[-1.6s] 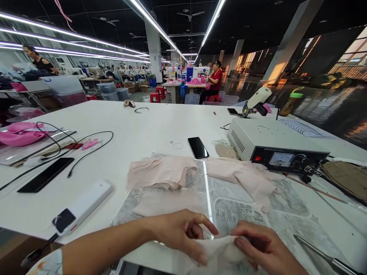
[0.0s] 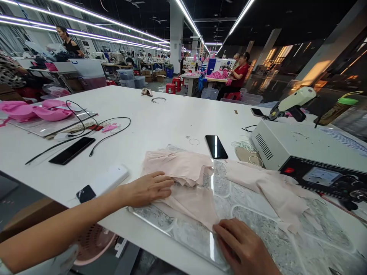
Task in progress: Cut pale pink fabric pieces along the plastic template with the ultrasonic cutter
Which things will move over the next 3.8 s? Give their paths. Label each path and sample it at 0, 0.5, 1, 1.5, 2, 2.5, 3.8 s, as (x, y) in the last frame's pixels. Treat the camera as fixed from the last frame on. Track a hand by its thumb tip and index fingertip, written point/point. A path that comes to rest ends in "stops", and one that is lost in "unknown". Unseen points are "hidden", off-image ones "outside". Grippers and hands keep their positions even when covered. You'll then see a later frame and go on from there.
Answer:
pale pink fabric piece: (191, 204) (192, 205) (196, 204) (195, 203) (195, 201) (203, 200) (268, 181)
pale pink fabric piece: hidden hidden hidden hidden hidden (200, 201) (276, 184)
left hand: (161, 192)/(170, 197) (186, 225)/(196, 213) (189, 216)/(191, 218) (182, 210)/(190, 213) (174, 203)/(178, 209) (173, 181)/(177, 185) (249, 185)/(251, 179)
right hand: (227, 234)/(214, 229) (226, 231)/(213, 223) (219, 206)/(211, 191) (228, 219)/(219, 202) (229, 231)/(217, 225) (239, 187)/(233, 196) (273, 200)/(275, 194)

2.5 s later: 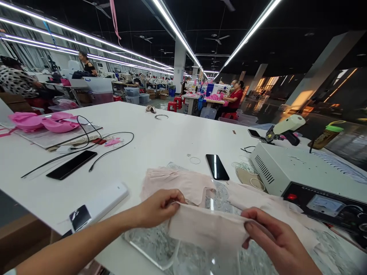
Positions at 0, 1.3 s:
pale pink fabric piece: (208, 228) (272, 208)
pale pink fabric piece: (208, 231) (281, 212)
left hand: (176, 204)/(179, 209) (254, 212)/(255, 204)
right hand: (244, 215)/(239, 225) (280, 231)/(281, 224)

